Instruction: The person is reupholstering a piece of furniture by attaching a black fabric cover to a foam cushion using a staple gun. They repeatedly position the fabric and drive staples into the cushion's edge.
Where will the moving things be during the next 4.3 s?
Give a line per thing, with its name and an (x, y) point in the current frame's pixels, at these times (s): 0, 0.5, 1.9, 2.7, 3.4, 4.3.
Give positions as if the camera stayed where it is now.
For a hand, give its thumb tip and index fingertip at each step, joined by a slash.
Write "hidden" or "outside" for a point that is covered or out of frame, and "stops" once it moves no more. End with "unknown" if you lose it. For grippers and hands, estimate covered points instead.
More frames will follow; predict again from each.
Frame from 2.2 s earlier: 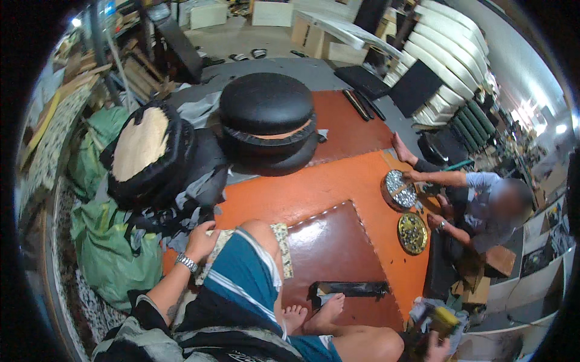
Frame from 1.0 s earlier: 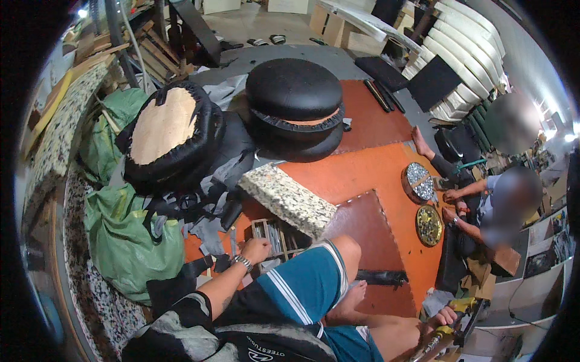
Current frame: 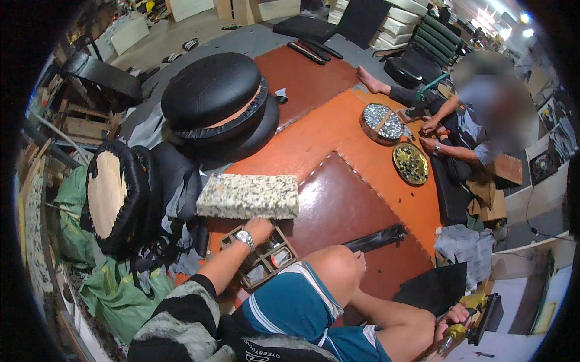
yellow pneumatic staple gun: (472, 316) (472, 316) (429, 251) (363, 227) (373, 235) (338, 234)
left hand: (265, 231)/(264, 231) (264, 237)/(266, 236) (219, 291)/(214, 290) (192, 204)/(200, 219) (265, 229)/(272, 208) (317, 238)/(308, 186)
right hand: (467, 307)/(463, 295) (468, 313)/(464, 301) (435, 247)/(419, 238) (381, 207)/(342, 207) (397, 218)/(356, 211) (346, 208)/(311, 220)

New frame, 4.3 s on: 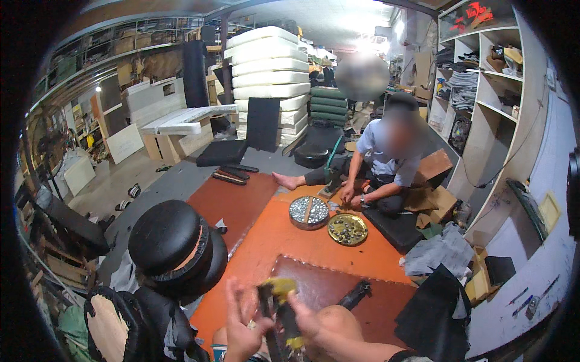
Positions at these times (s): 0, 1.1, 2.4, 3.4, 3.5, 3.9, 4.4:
yellow pneumatic staple gun: (281, 310) (406, 289) (398, 302) stops
left hand: (264, 316)/(246, 288) (314, 313)/(304, 310) (339, 321)/(336, 311) (343, 321)/(338, 310) (342, 322)/(338, 309) (351, 318)/(344, 299) (348, 327)/(347, 307)
right hand: (288, 293)/(269, 311) (401, 304)/(411, 305) (354, 315)/(350, 305) (351, 312)/(350, 315) stops

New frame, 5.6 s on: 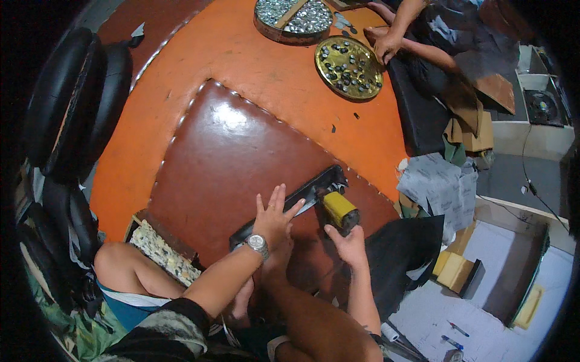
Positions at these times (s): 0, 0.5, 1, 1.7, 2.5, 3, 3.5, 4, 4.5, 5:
yellow pneumatic staple gun: (341, 214) (325, 210) (310, 219) (365, 227) stops
long armrest pad with black fabric cover: (292, 205) (292, 205) (291, 205) (304, 216) (296, 205) (301, 201) (301, 201) (302, 201) (291, 205) (295, 232)
left hand: (290, 224)/(302, 199) (290, 226)/(301, 200) (290, 224)/(294, 206) (269, 226)/(273, 211) (114, 241)/(108, 228) (108, 241)/(103, 234) (108, 242)/(104, 236) (107, 241)/(105, 235) (213, 222)/(212, 213) (277, 209)/(270, 211)
right hand: (329, 225)/(333, 217) (317, 221)/(323, 218) (305, 232)/(311, 224) (324, 228)/(340, 206) (301, 218)/(303, 215) (312, 205)/(309, 219) (313, 206)/(310, 219) (313, 206)/(309, 217) (303, 226)/(304, 217) (304, 254)/(307, 243)

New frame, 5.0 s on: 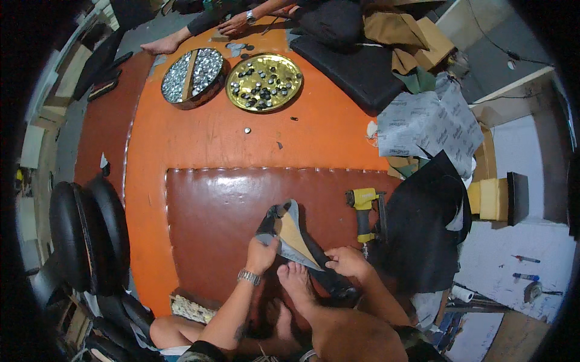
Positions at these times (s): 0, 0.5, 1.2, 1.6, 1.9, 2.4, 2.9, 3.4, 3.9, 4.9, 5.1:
yellow pneumatic staple gun: (366, 212) (366, 212) (366, 212) (366, 203) (372, 201) (297, 235) (288, 228) (329, 200) (330, 211) (330, 209) (320, 212)
long armrest pad with black fabric cover: (304, 251) (280, 241) (282, 241) (304, 255) (309, 255) (321, 254) (319, 256) (309, 250) (300, 251) (305, 254) (307, 253)
left hand: (277, 239)/(274, 243) (261, 240)/(258, 231) (266, 242)/(266, 236) (300, 240)/(299, 239) (310, 249)/(307, 242) (320, 249)/(316, 243) (317, 259)/(316, 256) (264, 233)/(269, 234) (263, 223)/(267, 235) (273, 227)/(272, 233) (274, 227)/(273, 231)
right hand: (327, 265)/(327, 253) (295, 257)/(287, 243) (292, 241)/(279, 224) (359, 216)/(371, 196) (363, 225)/(383, 200) (314, 240)/(300, 223) (299, 235)/(298, 219) (335, 216)/(335, 190) (286, 227)/(284, 223) (330, 230)/(336, 194) (335, 225)/(320, 198)

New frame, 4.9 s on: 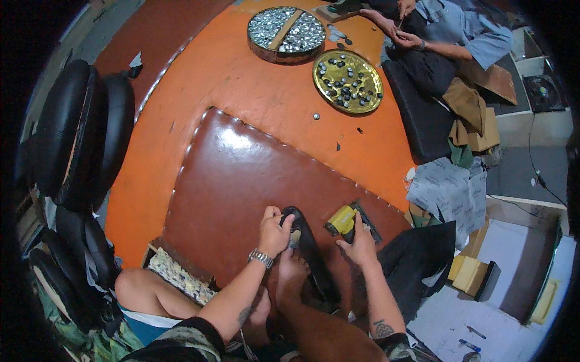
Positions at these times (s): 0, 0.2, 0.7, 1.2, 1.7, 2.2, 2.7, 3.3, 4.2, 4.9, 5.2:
yellow pneumatic staple gun: (350, 224) (346, 224) (319, 220) (331, 218) (354, 213) (347, 222) (323, 234) (350, 248) (338, 262) (325, 244) (325, 236)
left hand: (292, 217)/(286, 221) (292, 218)/(287, 220) (293, 220)/(287, 225) (294, 233)/(294, 238) (298, 214)/(285, 224) (291, 222)/(282, 235) (293, 223)/(287, 232) (311, 241)/(295, 244) (306, 244)/(291, 247) stops
right hand: (339, 242)/(358, 213) (350, 241)/(349, 211) (327, 226)/(315, 211) (336, 226)/(337, 205) (345, 231)/(360, 208) (349, 237)/(349, 212) (330, 243)/(328, 227) (357, 257)/(348, 239) (348, 270)/(343, 255) (335, 253)/(335, 238) (332, 244)/(332, 227)

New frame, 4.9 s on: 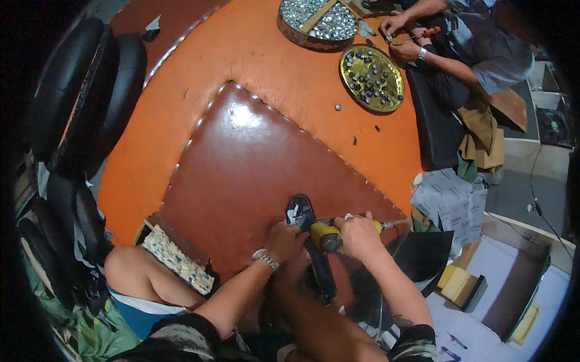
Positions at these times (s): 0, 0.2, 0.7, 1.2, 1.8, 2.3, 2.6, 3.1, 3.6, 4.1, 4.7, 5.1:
yellow pneumatic staple gun: (331, 234) (331, 226) (367, 217) (372, 218) (372, 218) (372, 218) (372, 218) (372, 218) (372, 218) (372, 218) (372, 218) (366, 216)
long armrest pad with black fabric cover: (313, 248) (312, 246) (287, 176) (281, 187) (287, 210) (287, 224) (278, 235) (277, 233) (283, 232) (291, 230) (293, 227) (295, 226)
left hand: (306, 235)/(295, 235) (305, 231)/(292, 234) (265, 147)/(258, 166) (300, 209)/(303, 197) (272, 217)/(263, 202) (291, 215)/(288, 200) (294, 198)/(295, 190) (292, 202)/(291, 195) (297, 214)/(295, 196) (301, 230)/(308, 193) (301, 226)/(319, 201) (300, 228)/(318, 200)
right hand: (338, 245)/(339, 229) (336, 235)/(338, 218) (337, 239)/(361, 219) (336, 227)/(344, 220) (310, 217)/(321, 204) (303, 233)/(307, 219) (307, 218)/(314, 204) (307, 211)/(313, 197) (308, 201)/(313, 197) (317, 217)/(321, 215) (321, 218)/(325, 215) (359, 223)/(367, 203)

